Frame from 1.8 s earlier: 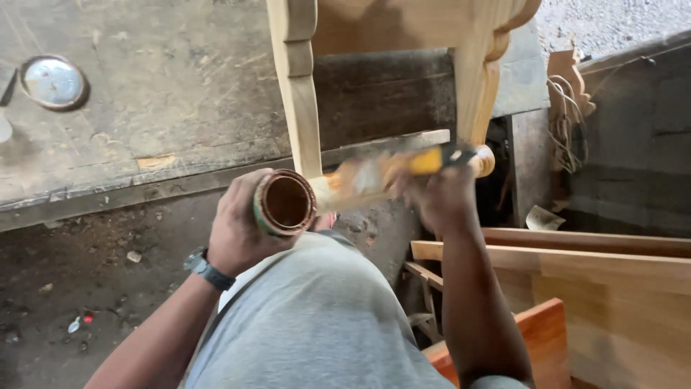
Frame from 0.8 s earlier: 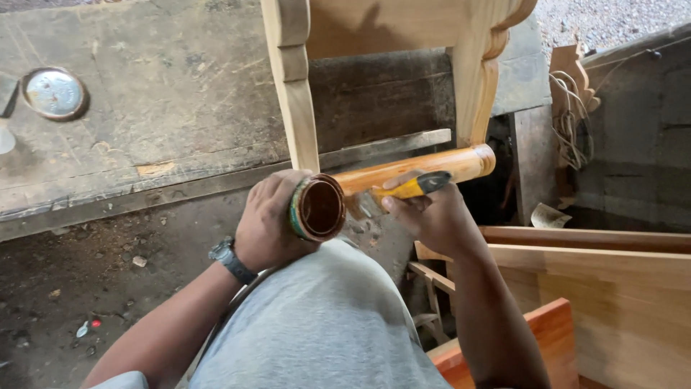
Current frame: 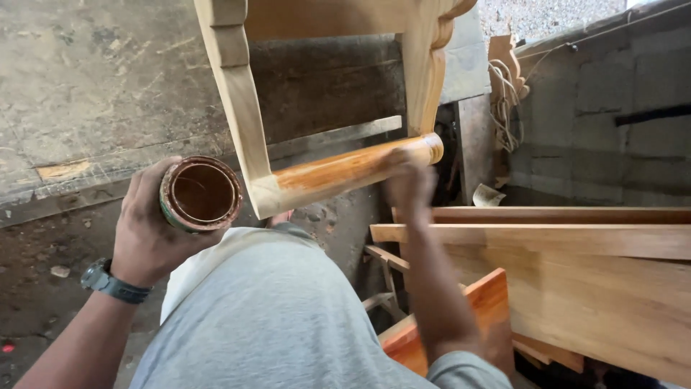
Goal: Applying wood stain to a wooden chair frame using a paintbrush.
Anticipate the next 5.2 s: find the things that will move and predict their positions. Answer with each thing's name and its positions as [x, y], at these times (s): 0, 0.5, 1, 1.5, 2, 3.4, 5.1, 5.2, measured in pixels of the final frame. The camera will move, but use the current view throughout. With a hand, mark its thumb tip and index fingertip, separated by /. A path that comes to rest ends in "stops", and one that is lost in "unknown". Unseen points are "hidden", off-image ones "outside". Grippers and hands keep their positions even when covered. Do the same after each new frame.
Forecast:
open can of wood stain: [201, 196] [187, 199] [161, 202] [145, 204] [126, 209] [167, 217] [169, 180] [178, 180]
yellow-handled paintbrush: [397, 161] [407, 135] [334, 133] [300, 131] [316, 140] [388, 178] [420, 129] [373, 153]
left hand: [224, 227]/[181, 163] [213, 229]/[166, 166] [190, 235]/[138, 167] [170, 238]/[120, 169] [157, 242]/[105, 173] [183, 253]/[152, 180] [208, 213]/[147, 148] [213, 213]/[157, 150]
right hand: [407, 165]/[399, 158] [400, 136]/[405, 142] [319, 145]/[321, 150] [288, 145]/[296, 148] [317, 143]/[308, 143] [378, 177]/[376, 179] [413, 143]/[409, 136] [375, 163]/[364, 146]

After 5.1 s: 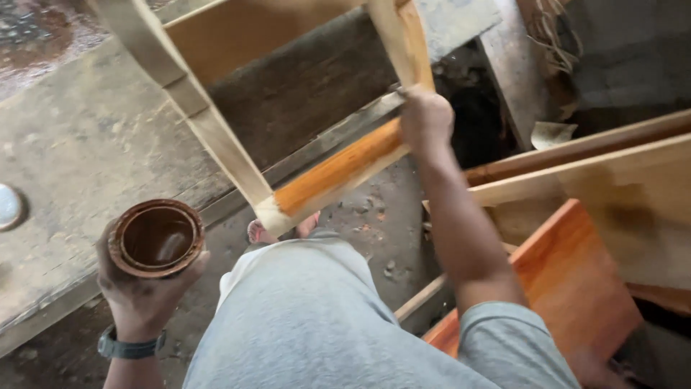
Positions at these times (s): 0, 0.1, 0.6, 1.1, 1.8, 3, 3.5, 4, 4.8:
open can of wood stain: [157, 239] [165, 236] [203, 224] [237, 209] [282, 191] [287, 190] [298, 195] [292, 201] [315, 187]
yellow-handled paintbrush: [410, 99] [367, 141] [343, 195] [412, 154] [451, 101] [463, 153] [409, 179] [475, 134] [374, 193]
left hand: [203, 255]/[128, 219] [208, 254]/[137, 218] [239, 246]/[179, 203] [269, 238]/[217, 186] [312, 218]/[266, 164] [312, 215]/[276, 162] [322, 225]/[291, 167] [317, 226]/[281, 172] [336, 218]/[306, 160]
right hand: [407, 117]/[400, 111] [371, 152]/[355, 138] [356, 185]/[347, 175] [418, 150]/[412, 135] [441, 110]/[441, 106] [456, 149]/[456, 134] [414, 160]/[411, 156] [461, 137]/[460, 121] [372, 206]/[370, 195]

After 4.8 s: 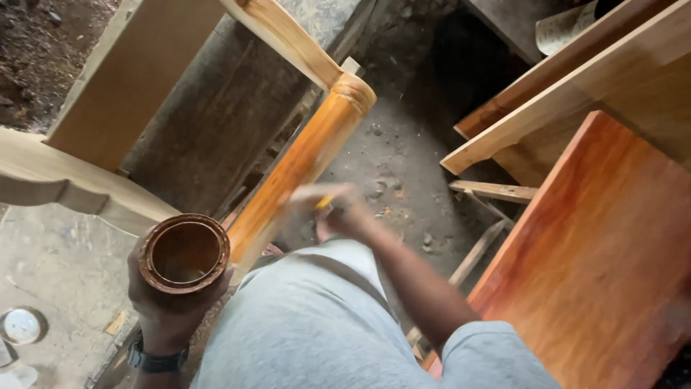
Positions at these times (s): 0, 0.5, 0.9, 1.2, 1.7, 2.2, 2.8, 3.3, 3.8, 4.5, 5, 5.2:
open can of wood stain: [185, 254] [171, 261] [129, 309] [105, 336] [91, 352] [97, 359] [110, 357] [113, 356] [131, 357] [147, 353] [180, 347] [198, 344]
yellow-handled paintbrush: [318, 202] [296, 255] [350, 168] [271, 262] [238, 299] [269, 266] [243, 305] [292, 255] [317, 216] [359, 148] [372, 127] [396, 101]
left hand: [229, 272]/[158, 233] [214, 280]/[143, 241] [169, 322]/[103, 285] [149, 347]/[77, 317] [132, 362]/[64, 331] [137, 361]/[72, 337] [142, 368]/[83, 339] [148, 366]/[86, 337] [170, 365]/[105, 343] [193, 358]/[119, 340] [219, 355]/[155, 331] [233, 350]/[180, 326]
right hand: [322, 216]/[315, 206] [281, 263]/[279, 234] [338, 167]/[334, 150] [276, 263]/[264, 257] [233, 299]/[227, 294] [251, 273]/[251, 258] [247, 294]/[244, 273] [279, 256]/[271, 238] [301, 212]/[293, 206] [344, 150]/[343, 132] [349, 135]/[345, 123] [371, 106]/[373, 88]

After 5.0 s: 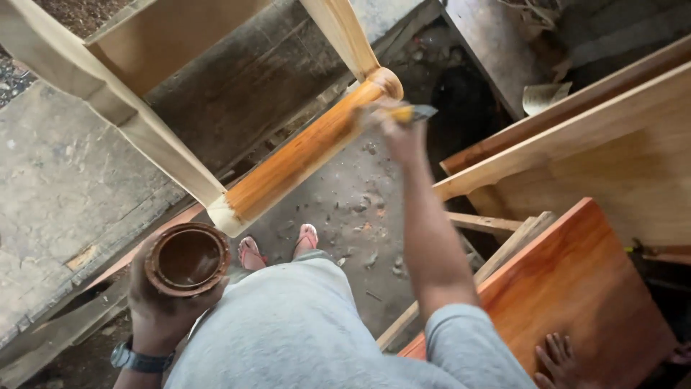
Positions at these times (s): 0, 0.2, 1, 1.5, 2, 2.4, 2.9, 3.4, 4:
open can of wood stain: [188, 259] [212, 255] [263, 238] [268, 245] [274, 246] [263, 243] [235, 237] [221, 238] [224, 237]
yellow-handled paintbrush: [399, 113] [434, 86] [297, 211] [342, 202] [354, 205] [387, 193] [341, 195] [393, 138] [397, 142]
left hand: [223, 279]/[168, 236] [244, 271]/[201, 231] [284, 264]/[246, 207] [288, 275]/[253, 212] [301, 282]/[265, 212] [285, 264]/[251, 215] [259, 262]/[219, 210] [249, 264]/[200, 212] [252, 263]/[206, 212]
right hand: [377, 116]/[377, 105] [412, 85]/[416, 72] [281, 223]/[275, 210] [325, 214]/[324, 198] [334, 214]/[334, 203] [379, 195]/[376, 195] [344, 201]/[344, 199] [388, 158]/[390, 144] [394, 152]/[393, 136]

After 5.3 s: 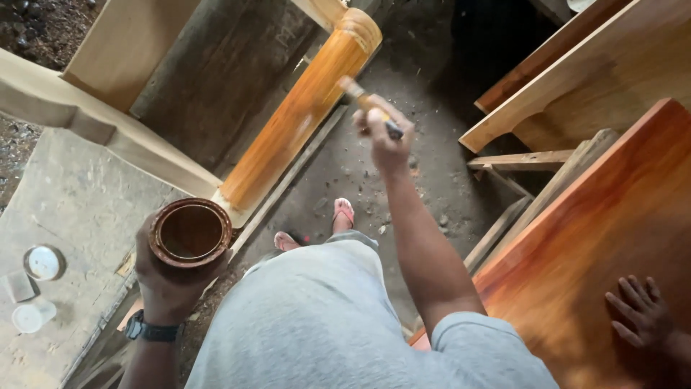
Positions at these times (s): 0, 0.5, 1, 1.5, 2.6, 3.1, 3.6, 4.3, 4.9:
open can of wood stain: [190, 232] [157, 255] [106, 291] [97, 297] [115, 270] [134, 269] [147, 262] [136, 275] [115, 288]
yellow-handled paintbrush: [370, 108] [309, 190] [303, 203] [280, 222] [293, 222] [387, 95] [298, 208] [268, 209] [287, 167]
left hand: [226, 255]/[165, 211] [190, 272]/[128, 237] [141, 294]/[86, 280] [131, 303]/[79, 290] [155, 286]/[88, 252] [175, 280]/[112, 250] [187, 268]/[120, 244] [173, 288]/[110, 263] [151, 299]/[91, 273]
right hand: [365, 117]/[357, 116] [309, 194]/[303, 186] [304, 209]/[299, 202] [280, 224]/[275, 214] [298, 223]/[291, 212] [393, 95]/[389, 87] [304, 202]/[294, 202] [269, 209]/[263, 205] [281, 168]/[283, 155]

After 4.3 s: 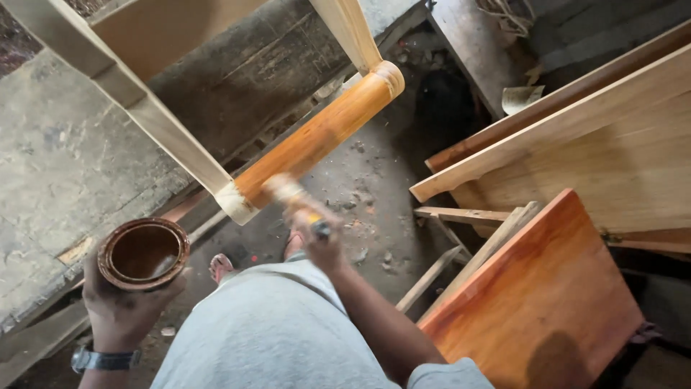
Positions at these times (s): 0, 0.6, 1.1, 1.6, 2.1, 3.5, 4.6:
open can of wood stain: [144, 254] [107, 267] [78, 282] [52, 309] [75, 302] [83, 301] [86, 291]
yellow-handled paintbrush: [302, 209] [326, 174] [213, 194] [193, 199] [186, 184] [195, 179] [201, 213]
left hand: [181, 275]/[117, 236] [147, 285]/[81, 245] [126, 305]/[43, 264] [93, 321]/[22, 287] [112, 315]/[44, 281] [119, 316]/[55, 279] [122, 310]/[50, 269]
right hand: [306, 209]/[296, 204] [322, 174]/[323, 163] [205, 192]/[205, 201] [178, 199]/[185, 203] [183, 181]/[189, 186] [188, 180]/[198, 174] [200, 214]/[198, 221]

